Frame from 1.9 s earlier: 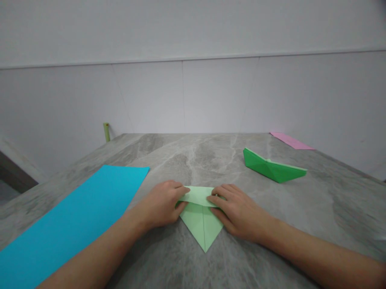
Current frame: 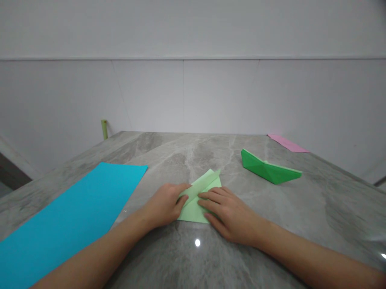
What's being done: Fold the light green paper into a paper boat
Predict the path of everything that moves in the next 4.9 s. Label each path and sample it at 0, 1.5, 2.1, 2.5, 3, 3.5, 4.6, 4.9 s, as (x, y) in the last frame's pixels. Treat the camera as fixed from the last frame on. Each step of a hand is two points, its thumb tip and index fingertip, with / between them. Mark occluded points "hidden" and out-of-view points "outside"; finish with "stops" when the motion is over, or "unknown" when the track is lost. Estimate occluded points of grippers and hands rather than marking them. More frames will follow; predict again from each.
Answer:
light green paper: (200, 200) (199, 180) (202, 183) (196, 207) (205, 193) (204, 172) (201, 182) (200, 183)
left hand: (188, 197)/(197, 191) (183, 189)/(190, 174) (192, 193)/(200, 178) (201, 199)/(199, 192) (204, 209)/(203, 200) (177, 177)/(182, 177) (181, 190)/(185, 194) (183, 196)/(185, 192)
right hand: (206, 215)/(198, 207) (213, 187)/(212, 172) (215, 187)/(213, 191) (211, 198)/(204, 198) (214, 190)/(210, 187) (223, 180)/(229, 165) (216, 191)/(211, 191) (215, 192)/(212, 193)

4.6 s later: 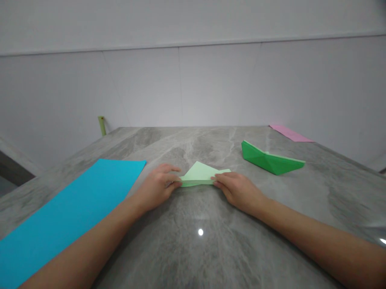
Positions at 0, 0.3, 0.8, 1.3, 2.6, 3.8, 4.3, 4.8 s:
light green paper: (200, 175) (199, 175) (197, 180) (196, 185) (196, 193) (196, 199) stops
left hand: (180, 184)/(184, 187) (182, 189)/(184, 185) (178, 182)/(176, 189) (185, 191)/(173, 198) (193, 200)/(179, 203) (202, 192)/(190, 196) stops
right hand: (216, 183)/(211, 184) (215, 184)/(212, 185) (219, 174)/(221, 178) (216, 181)/(217, 185) (215, 186)/(217, 191) (209, 192)/(210, 194) stops

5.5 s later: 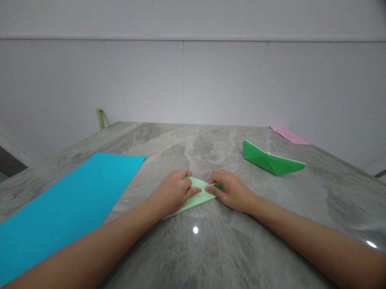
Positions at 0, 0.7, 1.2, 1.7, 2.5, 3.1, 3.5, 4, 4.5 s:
light green paper: (195, 195) (196, 208) (194, 218) (202, 226) (201, 222) (202, 223) (198, 212) stops
left hand: (199, 189)/(191, 193) (200, 204)/(190, 211) (201, 209)/(188, 215) (203, 213)/(202, 211) (200, 211)/(215, 208) (198, 211)/(215, 207) (195, 203)/(210, 200) stops
right hand: (208, 187)/(211, 189) (211, 187)/(213, 188) (213, 186)/(215, 186) (211, 185)/(214, 183) (221, 178)/(219, 156) (219, 180)/(217, 157) (217, 174)/(219, 156) (217, 177)/(218, 157) (215, 182)/(215, 159)

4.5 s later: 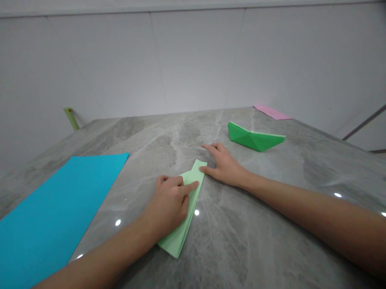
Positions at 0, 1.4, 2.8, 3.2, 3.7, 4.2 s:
right hand: (202, 168)/(201, 146) (202, 162)/(205, 141) (201, 162)/(203, 142) (198, 172)/(200, 147) (196, 179)/(197, 150) (196, 175)/(196, 149)

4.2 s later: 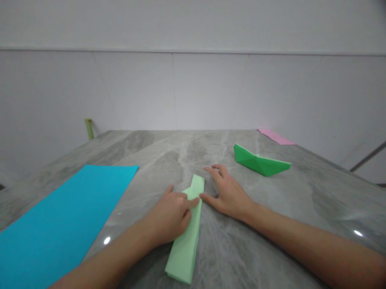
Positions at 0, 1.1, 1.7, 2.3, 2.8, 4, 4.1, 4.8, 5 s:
light green paper: (191, 219) (190, 214) (191, 213) (190, 211) (190, 212) (190, 211) (190, 212) (191, 210) (192, 208)
left hand: (188, 210)/(202, 203) (189, 205)/(201, 199) (188, 206)/(201, 198) (187, 205)/(200, 198) (187, 205)/(200, 198) (187, 203)/(200, 194) (188, 203)/(199, 196) (190, 199)/(200, 195) (190, 200)/(201, 194)

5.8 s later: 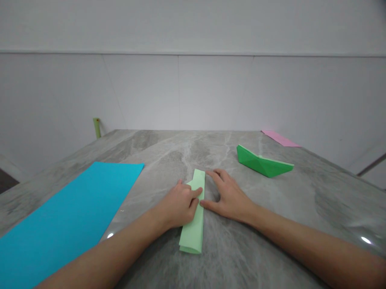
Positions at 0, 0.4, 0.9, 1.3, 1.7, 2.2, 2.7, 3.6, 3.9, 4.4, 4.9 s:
light green paper: (195, 206) (196, 206) (197, 207) (197, 207) (197, 207) (202, 221) (201, 222) (189, 200) (186, 192) (200, 195) (198, 201)
left hand: (197, 200)/(202, 196) (199, 201)/(202, 197) (199, 201)/(202, 199) (201, 202)/(203, 192) (201, 209)/(204, 189) (211, 273)/(214, 204) (209, 280)/(217, 206) (196, 217)/(201, 186) (192, 198)/(193, 170) (211, 224)/(204, 177) (207, 212)/(204, 174)
right hand: (203, 202)/(205, 173) (201, 220)/(205, 176) (200, 263)/(202, 185) (200, 264)/(204, 182) (201, 232)/(210, 171) (209, 227)/(217, 168) (212, 191)/(223, 159) (215, 173)/(215, 178) (213, 177)/(215, 176) (200, 201)/(202, 197) (204, 198)/(202, 181)

